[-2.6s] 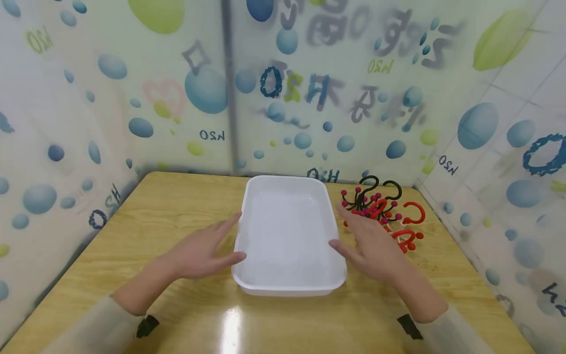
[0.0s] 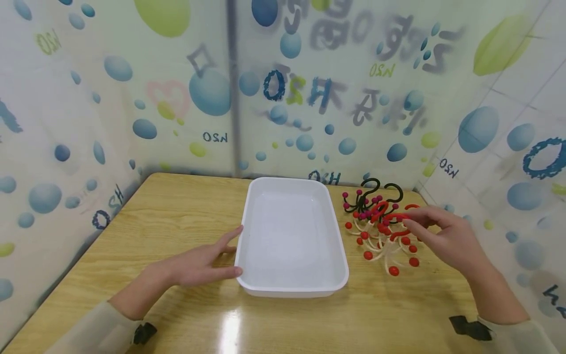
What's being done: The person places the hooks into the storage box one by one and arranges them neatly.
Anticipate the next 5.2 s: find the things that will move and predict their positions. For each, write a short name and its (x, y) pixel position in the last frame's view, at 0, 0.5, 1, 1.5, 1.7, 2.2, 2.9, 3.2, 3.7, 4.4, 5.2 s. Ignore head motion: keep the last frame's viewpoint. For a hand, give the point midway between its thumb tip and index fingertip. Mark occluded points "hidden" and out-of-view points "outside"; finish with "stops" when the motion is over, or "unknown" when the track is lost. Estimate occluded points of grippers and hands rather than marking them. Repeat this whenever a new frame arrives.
beige multi-prong hanger with red hook: (389, 243) (351, 225) (305, 204) (284, 202) (279, 202) (272, 202) stops
right hand: (399, 222) (356, 198) (303, 179) (281, 178) (277, 179) (271, 180) (276, 179) (291, 176) (331, 184) (409, 202) (415, 215)

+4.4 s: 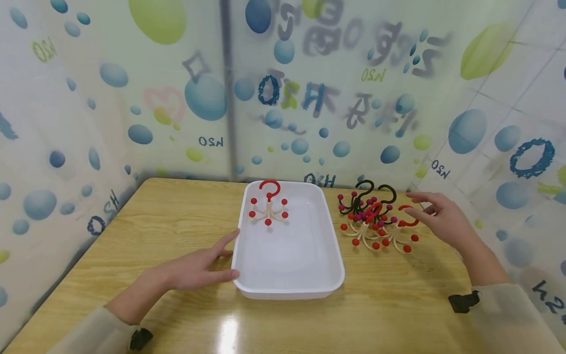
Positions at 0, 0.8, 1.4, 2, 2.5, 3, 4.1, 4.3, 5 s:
beige multi-prong hanger with red hook: (399, 228) (396, 227) (408, 225) (405, 228) (374, 226) (338, 213) (296, 198) (297, 204) (297, 203)
right hand: (401, 203) (408, 215) (419, 209) (418, 206) (385, 205) (343, 192) (301, 184) (302, 187) (309, 183)

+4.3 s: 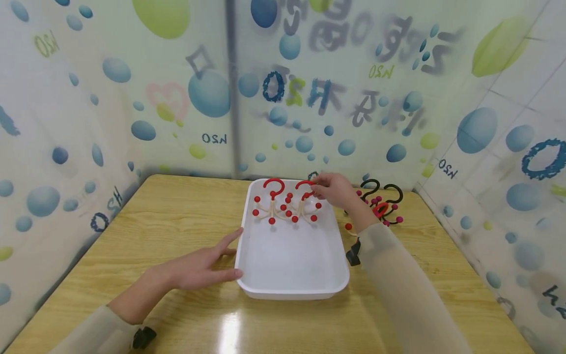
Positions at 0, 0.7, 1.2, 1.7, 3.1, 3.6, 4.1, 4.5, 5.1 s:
beige multi-prong hanger with red hook: (370, 222) (370, 222) (370, 222) (370, 222) (373, 223) (348, 217) (301, 217) (279, 217) (272, 224)
right hand: (306, 186) (314, 183) (340, 186) (379, 197) (381, 204) (355, 196) (308, 197) (288, 198) (279, 207)

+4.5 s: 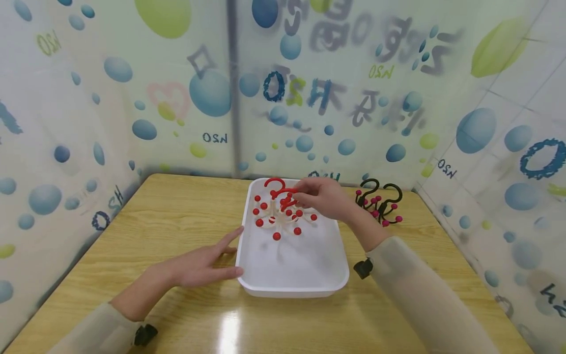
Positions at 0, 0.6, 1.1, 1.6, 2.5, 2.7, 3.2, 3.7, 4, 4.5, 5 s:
right hand: (288, 197) (279, 206) (278, 206) (277, 207) (292, 208) (305, 210) (345, 214) (383, 214) (394, 208) (395, 187) (394, 191)

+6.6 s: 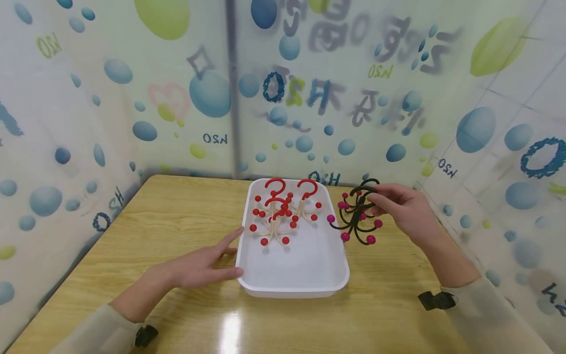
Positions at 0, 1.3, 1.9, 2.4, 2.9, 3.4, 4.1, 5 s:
black multi-prong hanger with pink tips: (356, 216) (307, 224) stops
right hand: (365, 195) (310, 203) (313, 210) (315, 211) (329, 213) (341, 220) (356, 216) (375, 182)

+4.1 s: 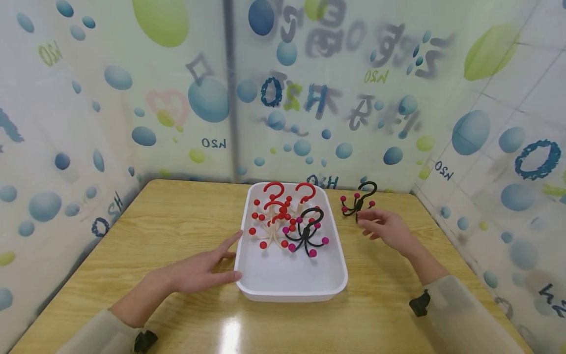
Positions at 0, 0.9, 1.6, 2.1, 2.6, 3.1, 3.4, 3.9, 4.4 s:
black multi-prong hanger with pink tips: (359, 202) (359, 202) (359, 203) (368, 209) (368, 229) (344, 244) (320, 248) (295, 256) (291, 252)
right hand: (354, 218) (373, 185) (369, 187) (380, 193) (382, 208) (359, 219) (331, 227) (301, 235) (296, 235)

